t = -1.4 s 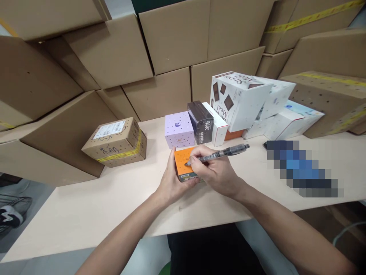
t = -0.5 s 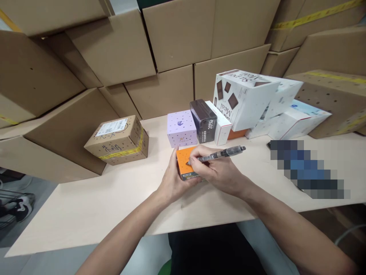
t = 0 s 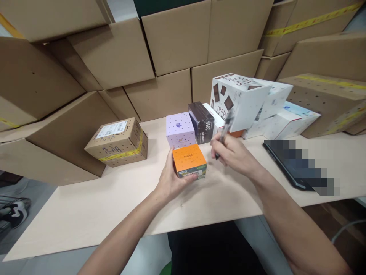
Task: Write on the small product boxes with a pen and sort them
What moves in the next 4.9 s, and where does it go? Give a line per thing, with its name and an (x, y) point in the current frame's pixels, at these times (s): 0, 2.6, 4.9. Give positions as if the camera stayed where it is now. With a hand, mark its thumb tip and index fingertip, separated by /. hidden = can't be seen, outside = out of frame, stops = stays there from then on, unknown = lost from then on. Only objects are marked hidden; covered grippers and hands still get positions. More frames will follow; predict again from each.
small orange-topped box: (189, 162) (167, 161) (181, 158)
black pen: (225, 132) hidden (213, 161)
black handheld scanner: (297, 165) (198, 180) (277, 165)
left hand: (199, 177)/(177, 145) (173, 172)/(189, 174) (181, 174)/(169, 150)
right hand: (211, 142)/(214, 150) (198, 197)/(228, 171) (264, 168)/(290, 160)

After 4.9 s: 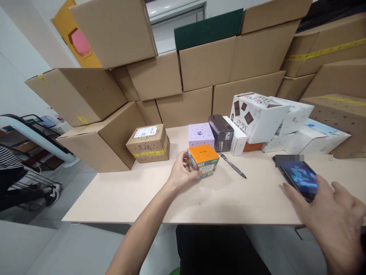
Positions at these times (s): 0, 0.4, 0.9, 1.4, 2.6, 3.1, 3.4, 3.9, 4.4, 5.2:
small orange-topped box: (203, 160) (146, 122) stops
black handheld scanner: (300, 179) (302, 179) (310, 179) stops
lilac dotted box: (201, 135) (201, 135) (201, 135) (201, 132) (196, 157) (196, 160) (196, 160) (196, 160) (198, 159) (193, 163)
left hand: (203, 173)/(193, 152) (155, 131)/(133, 122) (198, 146)/(193, 134) (214, 142)/(204, 133) (178, 158)/(181, 151) (179, 156)/(179, 158) (174, 150)/(178, 153) (175, 155)/(176, 148) (181, 154)/(182, 154) (174, 149)/(177, 151)
right hand: (285, 181)/(315, 176) (284, 181)/(316, 177) (239, 164)/(238, 160) (216, 155)/(216, 160) (213, 149)/(213, 143) (209, 166)/(208, 145) (206, 173)/(206, 152) (216, 150)/(210, 155) (210, 161)/(212, 149) (208, 166)/(207, 148)

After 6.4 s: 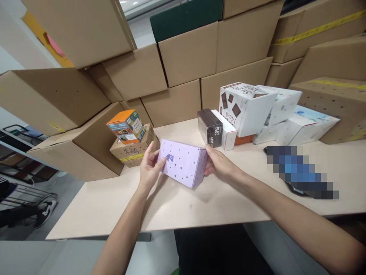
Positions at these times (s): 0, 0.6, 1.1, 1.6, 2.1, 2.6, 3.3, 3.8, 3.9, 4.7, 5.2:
black pen: hidden (225, 162) (226, 134) (208, 139) (205, 142) (211, 140) (224, 161) (228, 164) stops
black handheld scanner: (299, 172) (299, 172) (299, 172) (299, 172) (299, 172) (299, 172) (299, 172) (299, 172) (299, 172) (266, 179) (199, 187)
lilac dotted box: (182, 163) (185, 171) (187, 168) (191, 168) (191, 169) (191, 168) (191, 168) (191, 167) (191, 168) (190, 167) (168, 163)
left hand: (166, 158)/(153, 142) (162, 153)/(161, 152) (167, 155)/(166, 150) (176, 163)/(168, 147) (176, 162)/(168, 148) (176, 162)/(168, 148) (175, 159)/(167, 147) (174, 159)/(167, 147) (174, 159)/(167, 147) (174, 159)/(166, 148) (164, 178)/(169, 174)
right hand: (205, 145)/(199, 154) (215, 152)/(223, 158) (216, 144)/(220, 146) (195, 144)/(197, 150) (193, 147)/(195, 154) (197, 143)/(200, 150) (222, 166)/(233, 168) (246, 155)/(255, 154) (261, 159)/(279, 152) (262, 185)/(283, 167) (202, 199)/(220, 167)

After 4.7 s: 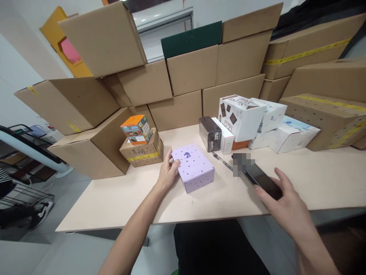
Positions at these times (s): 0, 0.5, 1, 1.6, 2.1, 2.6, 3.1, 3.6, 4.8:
black handheld scanner: (259, 178) (203, 177) (197, 176) (203, 173) (213, 169) (279, 172) (287, 173) (296, 174) (296, 174)
lilac dotted box: (193, 167) (175, 160) (175, 160) (175, 160) (175, 160) (193, 168) (194, 167) (184, 158) (168, 145)
left hand: (178, 160)/(171, 150) (172, 173)/(175, 171) (184, 165)/(190, 165) (187, 164)/(192, 162) (180, 172)/(187, 165) (189, 183)/(170, 155) (191, 189)/(172, 158) (176, 175)/(174, 165) (181, 164)/(183, 160)
right hand: (255, 183)/(274, 168) (204, 192)/(219, 164) (200, 190)/(214, 163) (204, 188)/(219, 162) (211, 182)/(230, 157) (267, 179)/(301, 162) unknown

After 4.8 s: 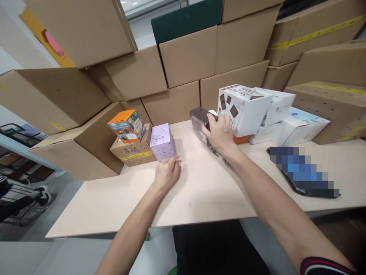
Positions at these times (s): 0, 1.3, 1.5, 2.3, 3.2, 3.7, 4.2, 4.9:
black pen: (213, 151) (213, 151) (216, 153) (225, 160) (227, 145) (229, 145) (222, 152) (216, 159)
dark brown wrapped box: (202, 125) (196, 167) (197, 168) (196, 166) (192, 160) stops
left hand: (177, 162)/(179, 158) (172, 155)/(173, 154) (177, 156)/(176, 159) (177, 156)/(177, 155) (172, 153)/(171, 147) (174, 156)/(172, 149) (180, 159)/(172, 146) (179, 160)/(171, 146)
right hand: (205, 125)/(208, 116) (209, 146)/(203, 151) (208, 146)/(205, 155) (223, 161)/(228, 162) (210, 146)/(205, 151) (209, 147)/(207, 148) (202, 161)/(203, 163) (199, 166)/(199, 169)

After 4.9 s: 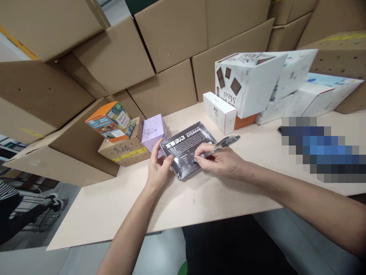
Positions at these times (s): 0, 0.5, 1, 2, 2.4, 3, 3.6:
black pen: (217, 147) (216, 148) (241, 105) (247, 141) stops
black handheld scanner: (323, 150) (323, 150) (323, 150) (323, 150) (312, 147) (262, 164) (209, 185)
right hand: (198, 159)/(199, 162) (198, 159)/(198, 162) (224, 124)/(227, 132) (268, 136)/(293, 127) (290, 157)/(323, 140) (251, 179)/(280, 149) (214, 193)/(230, 168)

